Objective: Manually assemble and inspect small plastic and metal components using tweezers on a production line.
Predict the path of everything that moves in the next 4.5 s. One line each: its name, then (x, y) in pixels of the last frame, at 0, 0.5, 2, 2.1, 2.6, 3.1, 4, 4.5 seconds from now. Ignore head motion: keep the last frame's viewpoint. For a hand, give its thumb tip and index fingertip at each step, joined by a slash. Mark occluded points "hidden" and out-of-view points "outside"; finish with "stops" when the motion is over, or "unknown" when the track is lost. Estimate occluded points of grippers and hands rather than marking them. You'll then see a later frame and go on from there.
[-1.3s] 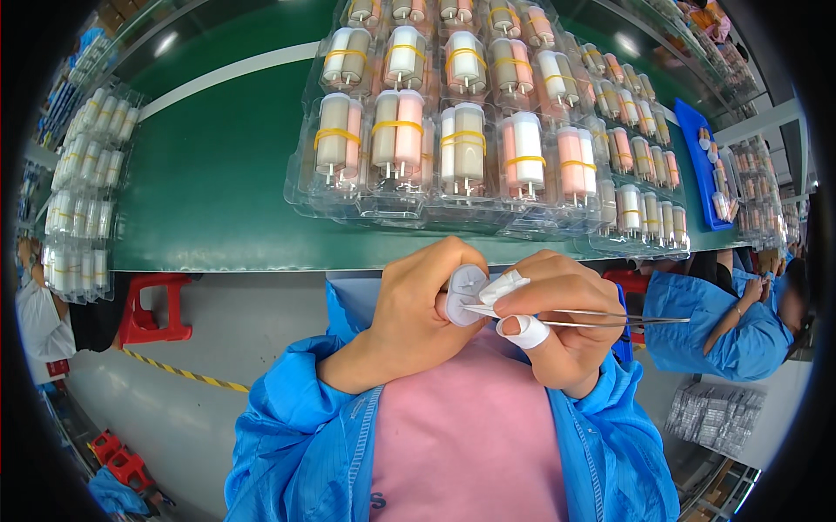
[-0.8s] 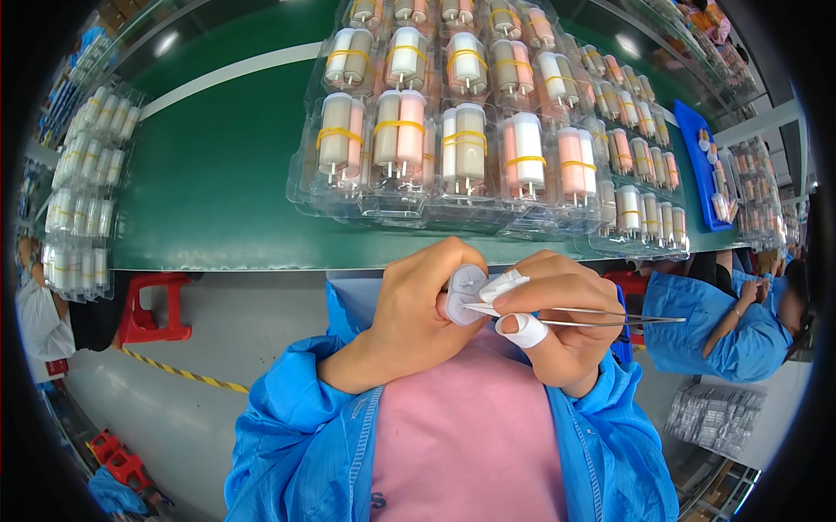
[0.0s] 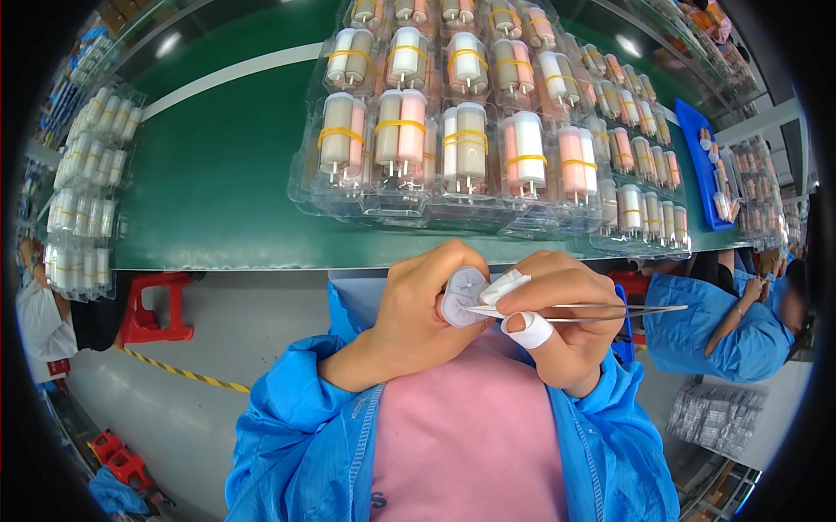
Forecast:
bundle of plastic cylinders with translucent cap: (464, 296) (460, 300) (464, 317) (466, 318) (462, 314) stops
metal tweezers: (575, 312) (573, 336) (573, 355) (574, 354) (568, 349) (569, 328) (571, 339) (572, 330)
left hand: (494, 305)/(481, 281) (499, 312)/(482, 286) (506, 332)/(489, 305) (507, 332)/(491, 307) (497, 324)/(483, 301) stops
right hand: (496, 320)/(504, 304) (481, 335)/(491, 315) (485, 357)/(490, 332) (488, 358)/(493, 332) (480, 351)/(482, 325) (488, 337)/(490, 319) stops

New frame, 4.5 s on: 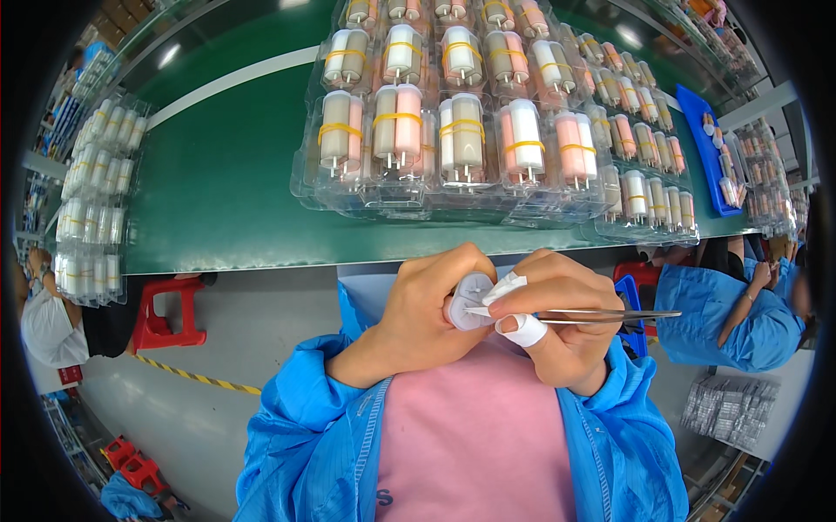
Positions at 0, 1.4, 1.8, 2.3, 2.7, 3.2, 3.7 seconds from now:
metal tweezers: (575, 316) (599, 307) (594, 305) (593, 308) (593, 306) (594, 309) (592, 313)
left hand: (502, 312)/(489, 285) (517, 310)/(489, 287) (523, 313)/(490, 288) (512, 304)/(492, 284) (510, 303)/(493, 286) (510, 304)/(494, 286) (503, 303)/(491, 286)
right hand: (492, 323)/(494, 307) (533, 315)/(540, 286) (531, 319)/(536, 282) (511, 315)/(527, 291) (511, 310)/(525, 290) (514, 309)/(526, 290) (508, 310)/(518, 291)

